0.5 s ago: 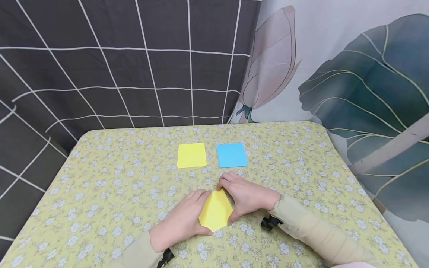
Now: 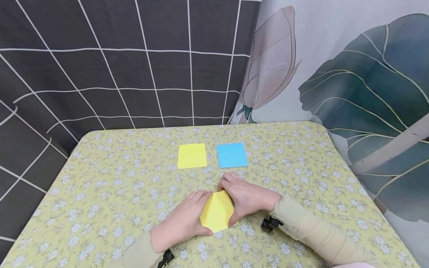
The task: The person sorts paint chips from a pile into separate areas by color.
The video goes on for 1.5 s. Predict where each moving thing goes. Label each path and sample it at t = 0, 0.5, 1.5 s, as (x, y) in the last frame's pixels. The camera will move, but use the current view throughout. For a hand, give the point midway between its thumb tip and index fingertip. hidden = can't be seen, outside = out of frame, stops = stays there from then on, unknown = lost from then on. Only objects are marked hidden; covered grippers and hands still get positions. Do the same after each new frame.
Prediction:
yellow paint chip: (217, 211) (215, 201) (192, 154)
left hand: (216, 213) (212, 204) (189, 154)
right hand: (225, 212) (223, 201) (200, 153)

